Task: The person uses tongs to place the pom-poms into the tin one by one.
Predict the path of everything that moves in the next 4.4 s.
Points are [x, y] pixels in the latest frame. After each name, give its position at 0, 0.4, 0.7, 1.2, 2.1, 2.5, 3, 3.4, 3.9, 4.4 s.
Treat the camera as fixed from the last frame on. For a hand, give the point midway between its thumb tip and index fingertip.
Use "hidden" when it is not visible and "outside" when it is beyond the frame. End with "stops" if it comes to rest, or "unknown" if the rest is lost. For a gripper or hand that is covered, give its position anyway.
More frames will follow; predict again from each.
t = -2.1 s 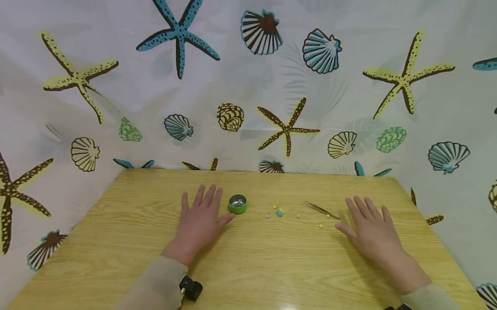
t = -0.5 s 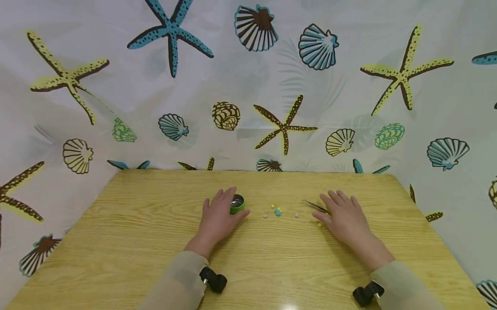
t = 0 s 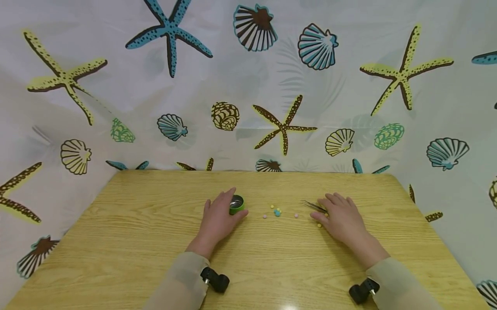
metal tweezers: [318, 208] [318, 208] [318, 208] [318, 207] [318, 207] [318, 207] [317, 203] [319, 199] [326, 201] [336, 203]
left hand: [229, 195] [231, 196] [232, 197] [231, 196] [230, 198] [230, 199] [230, 201] [233, 203] stops
right hand: [296, 202] [295, 204] [295, 205] [296, 205] [296, 204] [296, 204] [295, 199] [298, 195] [302, 196] [310, 198]

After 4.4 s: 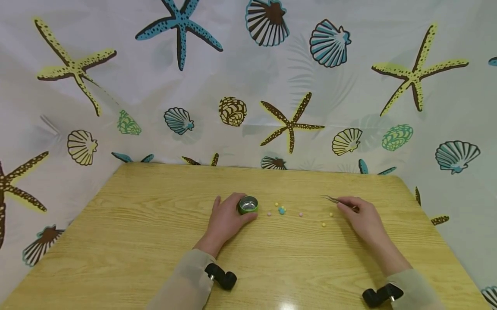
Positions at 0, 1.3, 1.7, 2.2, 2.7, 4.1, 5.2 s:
metal tweezers: [342, 203] [355, 214] [355, 215] [353, 215] [351, 216] [350, 209] [286, 200]
yellow pom-pom: [331, 214] [331, 214] [331, 214] [328, 214] [327, 214] [326, 207] [264, 201]
right hand: [315, 197] [326, 206] [325, 208] [324, 208] [323, 209] [322, 202] [266, 195]

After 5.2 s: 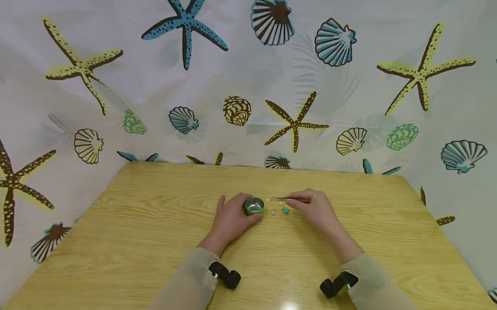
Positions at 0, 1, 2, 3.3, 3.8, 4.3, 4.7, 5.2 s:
metal tweezers: [290, 199] [282, 203] [311, 204] [350, 217] [352, 221] [353, 223] [353, 223] [351, 219]
right hand: [270, 195] [263, 198] [287, 198] [320, 209] [322, 214] [322, 215] [323, 216] [322, 212]

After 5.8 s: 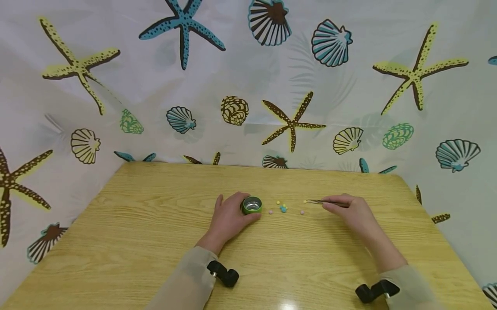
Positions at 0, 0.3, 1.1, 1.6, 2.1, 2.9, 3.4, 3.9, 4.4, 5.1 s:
metal tweezers: [328, 202] [313, 199] [283, 199] [276, 200] [286, 195] [297, 198] [297, 200] [296, 201] [296, 200] [291, 195]
yellow pom-pom: [305, 201] [290, 199] [262, 199] [256, 204] hidden hidden hidden hidden hidden hidden
right hand: [302, 197] [289, 194] [262, 195] [257, 197] [265, 191] [275, 194] [275, 196] [276, 197] [276, 196] [271, 190]

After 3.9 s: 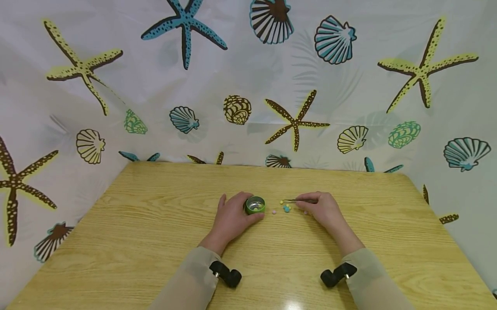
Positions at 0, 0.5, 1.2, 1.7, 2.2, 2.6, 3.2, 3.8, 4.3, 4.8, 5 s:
metal tweezers: [300, 201] [300, 200] [295, 195] [283, 197] [279, 200] [280, 199] [298, 198] [321, 202] [330, 207] stops
yellow pom-pom: [281, 202] [281, 201] [275, 195] [263, 198] [259, 202] hidden hidden hidden hidden hidden hidden
right hand: [279, 197] [279, 195] [274, 190] [264, 193] [260, 196] [261, 195] [276, 193] [295, 196] [303, 201] stops

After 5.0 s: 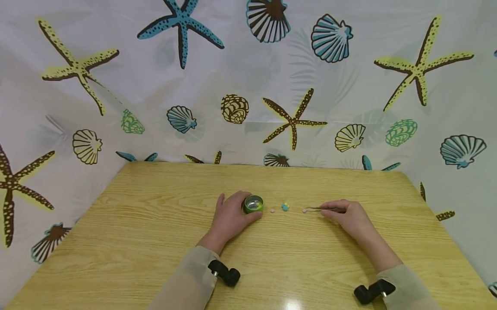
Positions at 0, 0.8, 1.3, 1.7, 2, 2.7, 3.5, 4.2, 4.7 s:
metal tweezers: [326, 208] [326, 209] [325, 209] [325, 204] [317, 200] [290, 195] [278, 199] [297, 197] [306, 201]
pink pom-pom: [304, 211] [304, 211] [304, 210] [304, 204] [294, 200] [267, 196] [258, 202] hidden hidden
right hand: [300, 203] [300, 204] [301, 203] [300, 199] [292, 195] [269, 192] [258, 195] [274, 193] [283, 196]

